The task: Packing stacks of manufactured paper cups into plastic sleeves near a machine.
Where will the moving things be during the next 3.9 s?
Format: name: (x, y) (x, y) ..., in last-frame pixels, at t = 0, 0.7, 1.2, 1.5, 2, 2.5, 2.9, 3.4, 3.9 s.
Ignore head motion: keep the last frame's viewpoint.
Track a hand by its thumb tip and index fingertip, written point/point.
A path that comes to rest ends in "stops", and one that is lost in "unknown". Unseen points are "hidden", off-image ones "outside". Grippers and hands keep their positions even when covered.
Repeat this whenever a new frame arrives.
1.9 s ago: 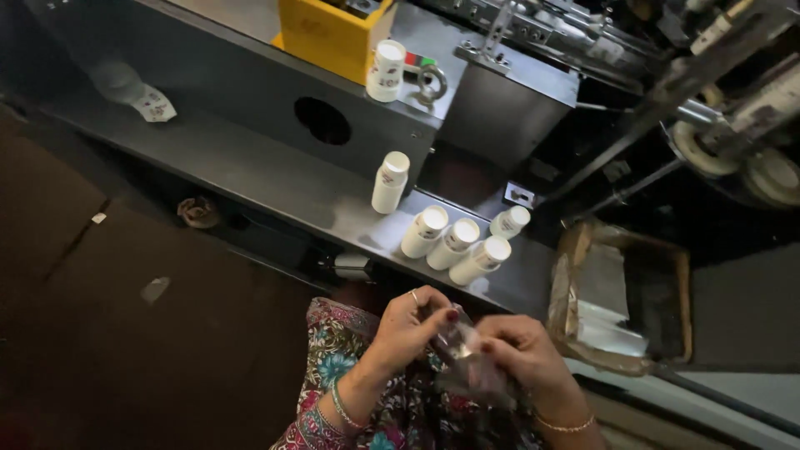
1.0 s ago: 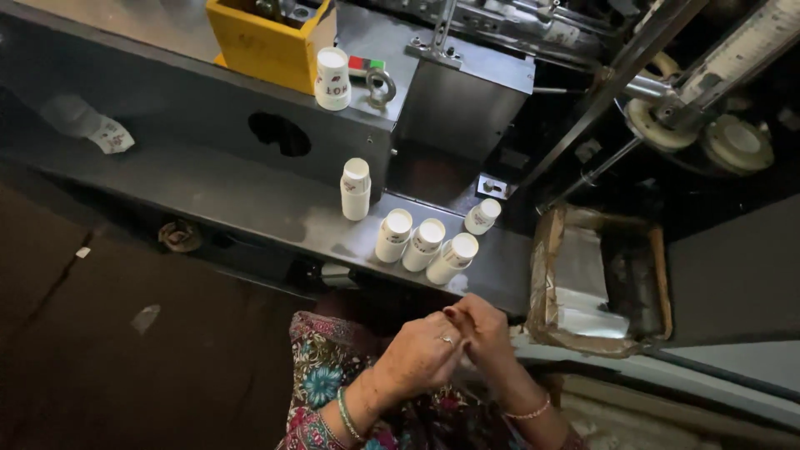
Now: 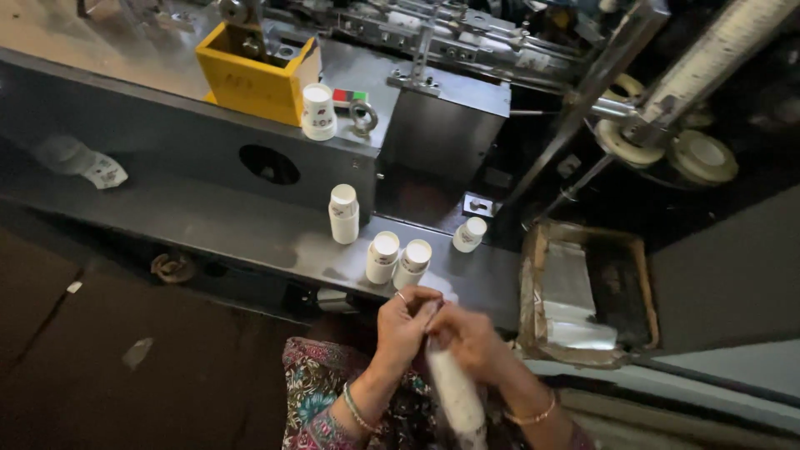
stack of white paper cups: (456, 390) (547, 388) hidden hidden hidden hidden hidden hidden hidden
clear plastic sleeve: (455, 385) (546, 391) hidden hidden hidden hidden hidden hidden hidden
stack of white paper cups: (344, 214) (344, 214) (344, 214) (344, 214) (344, 214) (344, 214) (341, 211) (372, 278) (447, 284)
clear plastic sleeve: hidden hidden hidden (563, 274) (792, 385) (602, 352) (570, 340) (540, 326) (472, 339)
left hand: (433, 303)/(436, 296) (463, 350)/(467, 343) (455, 334)/(455, 335) (483, 312)/(483, 309) (555, 341)/(546, 324) (388, 232)/(382, 226) (354, 231)/(334, 222) (382, 303)/(361, 277) (439, 302)/(424, 301)
right hand: (449, 318)/(443, 316) (548, 392)/(559, 387) (549, 283)/(545, 270) (554, 291)/(558, 289) outside/(790, 376) (625, 360)/(621, 353) (592, 339)/(586, 335) (547, 323)/(539, 321) (473, 322)/(468, 317)

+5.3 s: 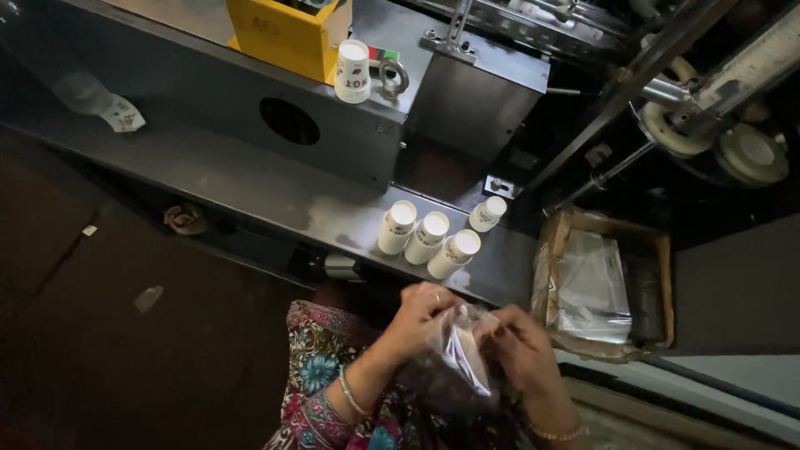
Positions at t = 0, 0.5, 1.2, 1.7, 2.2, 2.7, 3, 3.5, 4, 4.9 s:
stack of white paper cups: (454, 254) (454, 254) (444, 310) (486, 380) (507, 376) hidden hidden hidden hidden hidden
clear plastic sleeve: (460, 356) (468, 359) (464, 319) (484, 374) (506, 376) hidden hidden hidden hidden hidden
stack of white paper cups: hidden hidden hidden outside outside outside outside outside outside (524, 249)
left hand: (462, 318)/(466, 311) (468, 347)/(465, 336) (423, 287)/(421, 286) (479, 301)/(487, 296) (529, 364)/(532, 340) (492, 277)/(488, 277) (487, 278)/(488, 278) (490, 283)/(490, 282) (489, 276)/(489, 275) (460, 299)/(450, 271)
right hand: (495, 325)/(487, 326) (462, 307)/(462, 310) (453, 288)/(458, 267) (491, 325)/(486, 317) (540, 378)/(543, 367) (725, 345)/(705, 332) outside unknown

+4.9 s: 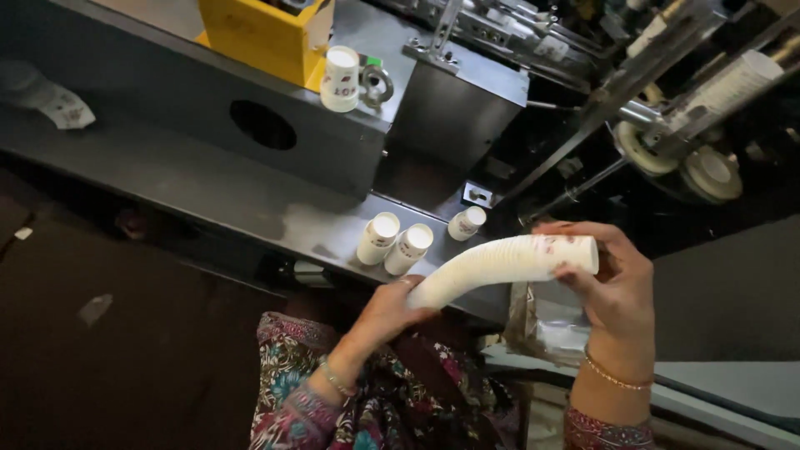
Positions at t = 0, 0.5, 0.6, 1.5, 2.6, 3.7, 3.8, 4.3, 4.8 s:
stack of white paper cups: (500, 261) (477, 272) (477, 268) (462, 259) (438, 263) stops
clear plastic sleeve: hidden hidden hidden hidden hidden hidden hidden (550, 295) (543, 336)
left hand: (435, 308)/(426, 280) (430, 298)/(424, 275) (416, 293)/(417, 282) (417, 295)/(432, 279) (432, 317)/(448, 297) (418, 343)/(432, 325) (416, 336)/(426, 321) (437, 345)/(448, 330) (506, 331)/(499, 312)
right hand: (560, 271)/(561, 234) (464, 294)/(466, 255) (463, 286)/(466, 248) (448, 281)/(453, 247) (473, 321)/(474, 279) (515, 237)/(526, 214) (555, 256)/(561, 237) (549, 298)/(555, 295) (568, 324)/(560, 311)

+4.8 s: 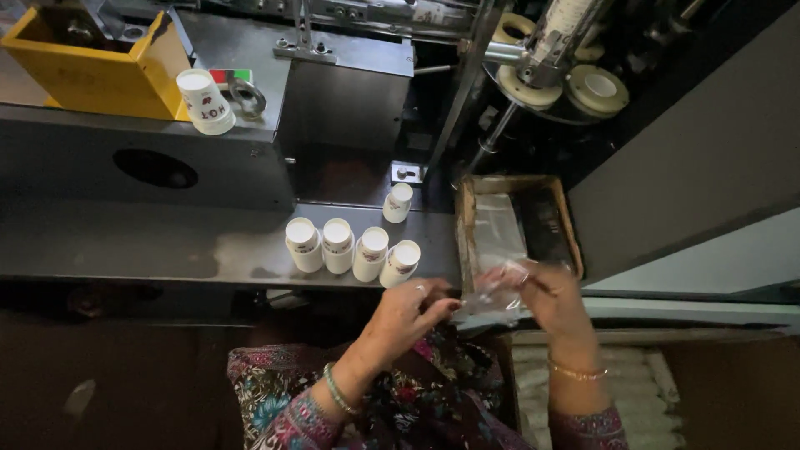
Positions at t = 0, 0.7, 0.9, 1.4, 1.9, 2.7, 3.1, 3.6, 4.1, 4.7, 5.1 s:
stack of white paper cups: (400, 262) (400, 262) (400, 262) (400, 262) (400, 270) (426, 383) (393, 391) hidden hidden hidden hidden
clear plastic sleeve: (492, 295) (448, 363) (435, 363) (438, 361) (432, 290) (425, 378) (393, 389) hidden hidden hidden hidden
clear plastic sleeve: hidden hidden hidden hidden hidden hidden hidden hidden (500, 244) (460, 307) (460, 338)
left hand: (452, 302)/(445, 285) (437, 312)/(435, 313) (425, 328)/(437, 308) (418, 330)/(420, 347) (385, 288)/(391, 283) (396, 300)/(401, 293) (424, 350)/(422, 338) (421, 313)/(424, 313) (414, 308)/(418, 308) (443, 286)/(443, 280) (409, 301)/(419, 287)
right hand: (516, 276)/(504, 265) (477, 332)/(464, 342) (436, 328)/(429, 319) (430, 335)/(442, 335) (426, 244)/(424, 244) (425, 337)/(408, 333) (418, 375)/(432, 353) (527, 267)/(526, 265) (513, 228)/(506, 216) (470, 304)/(465, 304) (427, 302)/(424, 297)

